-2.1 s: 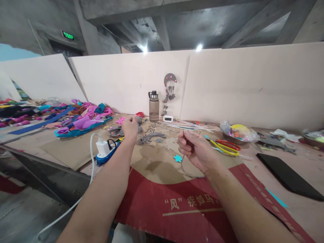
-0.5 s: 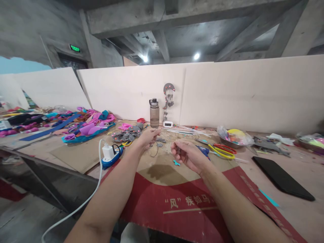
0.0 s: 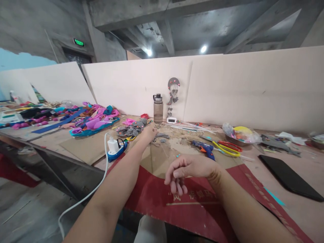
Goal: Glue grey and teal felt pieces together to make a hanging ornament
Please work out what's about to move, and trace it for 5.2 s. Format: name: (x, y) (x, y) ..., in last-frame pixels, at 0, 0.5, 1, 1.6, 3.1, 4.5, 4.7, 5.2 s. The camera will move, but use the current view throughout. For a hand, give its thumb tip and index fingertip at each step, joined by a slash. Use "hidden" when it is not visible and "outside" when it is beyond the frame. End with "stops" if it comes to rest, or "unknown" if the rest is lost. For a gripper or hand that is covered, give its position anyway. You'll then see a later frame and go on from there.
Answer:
grey yarn strand: (163, 143) (168, 140) (173, 136) (179, 140) (175, 148) (175, 147) (175, 147) (181, 139)
large needle: hidden hidden hidden hidden hidden (181, 142) (185, 141) (193, 139)
left hand: (159, 132)/(154, 135) (174, 127)/(178, 140) (174, 132)/(170, 136) (179, 134)/(179, 135) (180, 138)/(180, 141) (183, 136)/(188, 136) (183, 137)/(188, 136) (185, 152)/(189, 158)
right hand: (174, 173)/(168, 184) (177, 138)/(174, 145) (178, 140)/(177, 143) (181, 135)/(182, 140) (182, 134)/(182, 136) (190, 129)/(182, 134) (188, 131)/(183, 130) (196, 128)/(197, 132)

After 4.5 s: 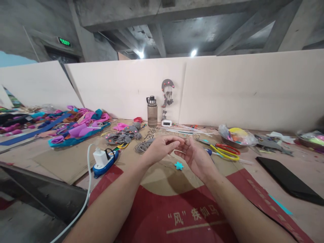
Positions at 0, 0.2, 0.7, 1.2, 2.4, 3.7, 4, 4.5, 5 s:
teal felt star: (179, 166) (179, 166) (179, 166) (179, 166) (175, 142) (179, 145) (178, 146) (161, 137) (176, 144)
grey yarn strand: (172, 157) (173, 157) (179, 147) (158, 174) (159, 174) (159, 174) (159, 174) (157, 172) (160, 173)
large needle: (179, 151) (183, 150) (192, 147) (184, 144) (182, 141) hidden hidden (164, 140) hidden
left hand: (181, 144)/(186, 144) (181, 145)/(186, 144) (186, 166)/(189, 171) (174, 149)/(171, 152) (177, 141)/(175, 137) (182, 145)/(181, 145) (181, 144)/(180, 147) (163, 132)/(161, 135) (177, 141)/(176, 142)
right hand: (188, 136)/(180, 141) (186, 138)/(180, 137) (195, 135)/(196, 139) (185, 140)/(186, 145) (184, 140)/(183, 142) (183, 143)/(182, 144) (182, 144)/(182, 146) (194, 135)/(194, 142) (174, 147)/(176, 141)

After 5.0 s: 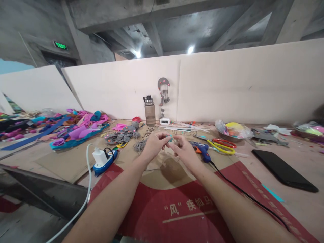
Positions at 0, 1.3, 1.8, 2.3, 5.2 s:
teal felt star: (171, 140) (162, 135) (164, 135) (165, 136) (167, 137)
grey yarn strand: (157, 169) (157, 164) (157, 164) (158, 165) (159, 160)
blue hot glue gun: (201, 149) (194, 148) (197, 146) (195, 126) (185, 137)
left hand: (172, 137)/(172, 139) (163, 133)/(160, 135) (164, 134)/(162, 137) stops
right hand: (170, 144)/(173, 137) (194, 142)/(194, 147) (196, 147)/(201, 149) (192, 137)/(196, 134) (183, 146)/(183, 143)

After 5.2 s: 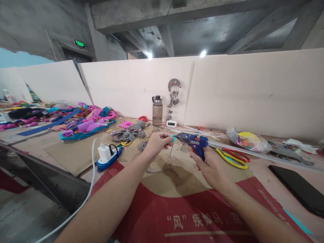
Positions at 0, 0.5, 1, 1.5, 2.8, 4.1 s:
teal felt star: (174, 140) (174, 139) (174, 140) (180, 141) (186, 148) (186, 151)
grey yarn strand: (165, 164) (165, 164) (166, 165) (167, 167) (179, 164) (180, 165)
blue hot glue gun: (195, 142) (195, 143) (199, 141) (195, 154) (199, 152) (199, 152)
left hand: (173, 138)/(172, 141) (173, 138)/(172, 141) (174, 139)/(173, 142) (179, 141)/(176, 143) (186, 147)/(185, 149) (186, 151)/(184, 154)
right hand: (193, 152)/(192, 149) (193, 152)/(192, 148) (194, 149)/(196, 150) (197, 151)/(202, 151) (193, 148)/(192, 149) (191, 150)/(191, 151)

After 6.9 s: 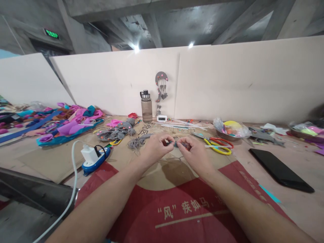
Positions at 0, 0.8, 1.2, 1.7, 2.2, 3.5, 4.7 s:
teal felt star: (176, 144) (175, 144) (174, 142) (157, 127) (151, 123) (161, 131) (164, 133)
grey yarn strand: (170, 159) (169, 160) (169, 160) (150, 158) (151, 156) stops
blue hot glue gun: (187, 145) (187, 145) (187, 145) (187, 145) (188, 146) (184, 132) (182, 134)
left hand: (173, 144)/(175, 146) (174, 145)/(174, 146) (171, 143)/(172, 144) (155, 126)/(154, 127) (149, 122)/(149, 123) (162, 129)/(159, 131) (164, 131)/(161, 133)
right hand: (180, 144)/(178, 145) (179, 145)/(179, 145) (177, 143)/(177, 148) (165, 160)/(163, 167) (187, 148)/(190, 147) (183, 143)/(182, 137) (182, 144)/(182, 134)

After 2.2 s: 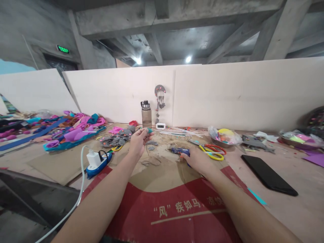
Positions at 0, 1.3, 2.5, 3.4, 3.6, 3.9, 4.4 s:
teal felt star: (150, 131) (158, 138) stops
blue hot glue gun: (182, 152) (177, 138) stops
left hand: (148, 130)/(148, 130) (159, 136)/(157, 138) stops
right hand: (182, 154)/(185, 153) (178, 148)/(177, 143) (176, 150)/(177, 140) (177, 150)/(177, 140) (177, 150)/(177, 142) (177, 150)/(177, 140) (177, 150)/(177, 143)

